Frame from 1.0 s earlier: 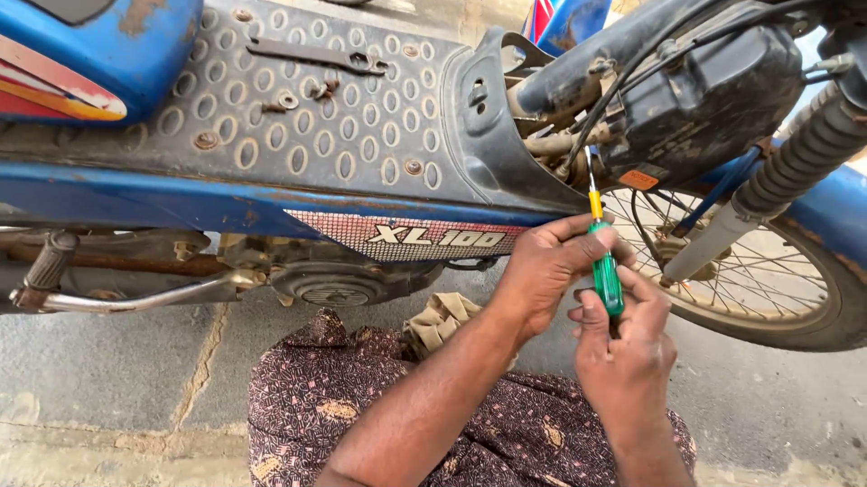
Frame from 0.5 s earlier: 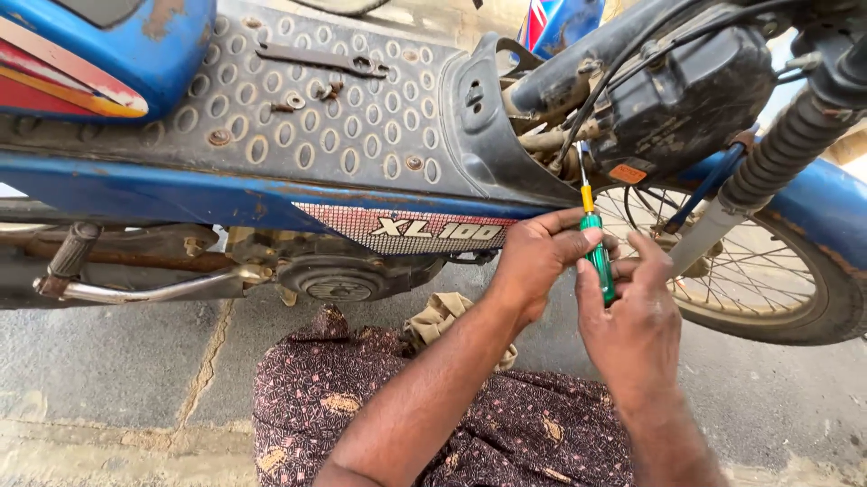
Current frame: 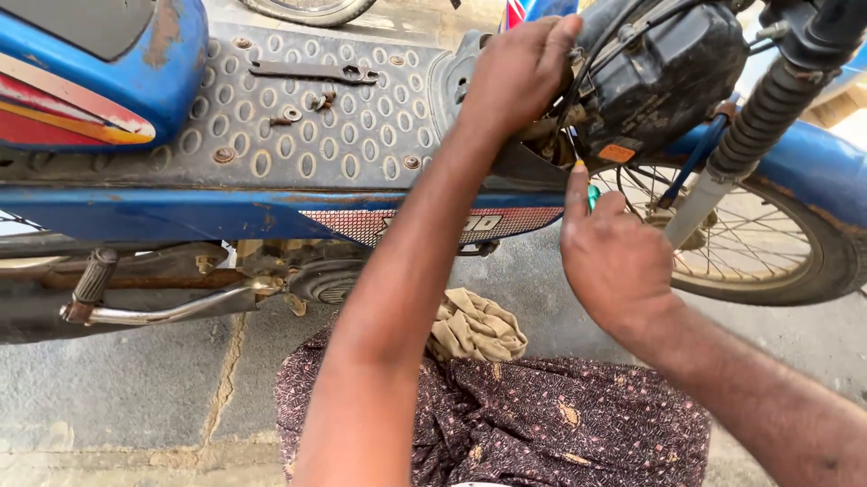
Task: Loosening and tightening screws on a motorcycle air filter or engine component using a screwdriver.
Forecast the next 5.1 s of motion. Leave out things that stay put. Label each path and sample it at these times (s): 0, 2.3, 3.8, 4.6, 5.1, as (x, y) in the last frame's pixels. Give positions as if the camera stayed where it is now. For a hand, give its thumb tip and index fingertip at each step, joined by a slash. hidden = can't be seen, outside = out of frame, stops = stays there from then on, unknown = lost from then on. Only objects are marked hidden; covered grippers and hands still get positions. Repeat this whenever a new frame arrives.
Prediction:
green and yellow screwdriver: (585, 181) hidden (555, 313) stops
left hand: (565, 22)/(557, 15) (549, 22)/(537, 25) outside/(721, 480) outside outside
right hand: (597, 224)/(585, 170) (627, 215)/(632, 181) (554, 323)/(559, 327) (555, 326)/(560, 321) (550, 326)/(555, 319)

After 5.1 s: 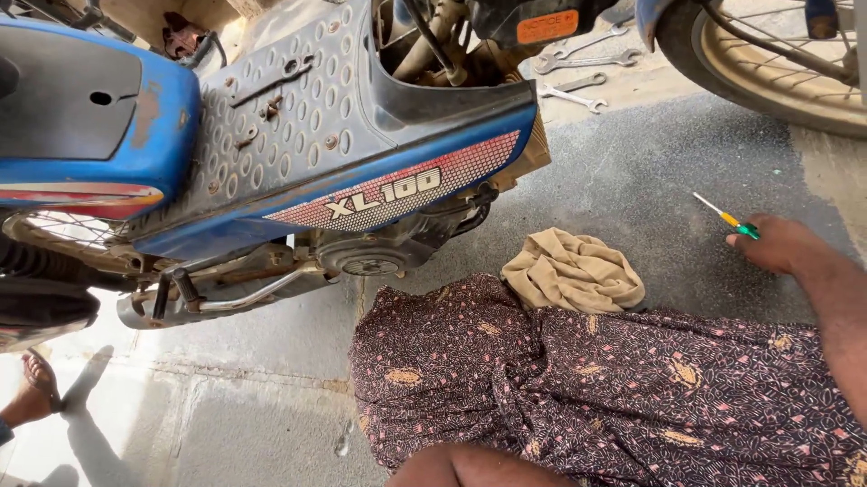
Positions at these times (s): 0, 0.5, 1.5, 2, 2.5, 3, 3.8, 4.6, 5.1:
green and yellow screwdriver: (732, 221) (729, 223) (559, 199) (499, 148) (487, 143) (492, 147) (495, 149) (486, 156) (462, 159)
right hand: (729, 240)/(748, 226) (725, 243)/(742, 231) (568, 243)/(584, 192) (499, 186)/(512, 146) (486, 184)/(503, 146) (495, 188)/(509, 147) (498, 188)/(512, 147) (483, 198)/(489, 155) (462, 204)/(469, 159)

